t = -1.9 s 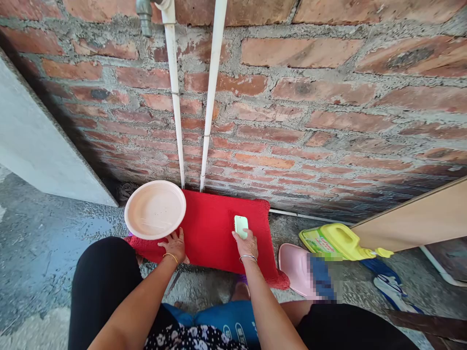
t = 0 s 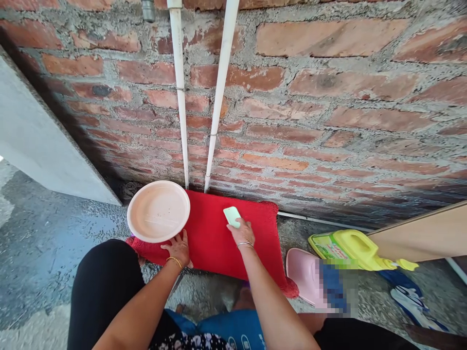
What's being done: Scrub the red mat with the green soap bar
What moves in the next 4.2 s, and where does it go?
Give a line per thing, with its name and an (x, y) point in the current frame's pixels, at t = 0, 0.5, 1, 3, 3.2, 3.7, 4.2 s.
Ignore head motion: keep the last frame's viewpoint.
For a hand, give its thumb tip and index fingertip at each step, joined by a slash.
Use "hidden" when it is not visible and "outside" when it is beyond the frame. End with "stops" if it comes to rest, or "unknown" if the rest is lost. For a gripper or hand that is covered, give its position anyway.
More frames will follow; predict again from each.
light green soap bar: (233, 217) (226, 212) (227, 209) (259, 241) (289, 250) (251, 243) (261, 252)
right hand: (228, 225)/(234, 220) (220, 219)/(227, 216) (225, 219)/(230, 214) (257, 251)/(263, 244) (279, 252)/(286, 253) (250, 258)/(255, 248) (258, 263)/(264, 257)

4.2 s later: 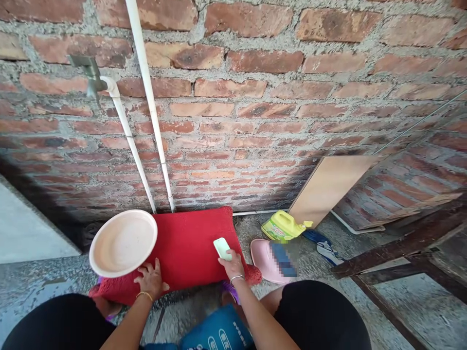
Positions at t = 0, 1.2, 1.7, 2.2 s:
light green soap bar: (223, 249) hidden (180, 258) (160, 247)
left hand: (164, 286)/(156, 260) (147, 285)/(148, 270) (139, 281)/(141, 276) (141, 278)/(143, 273)

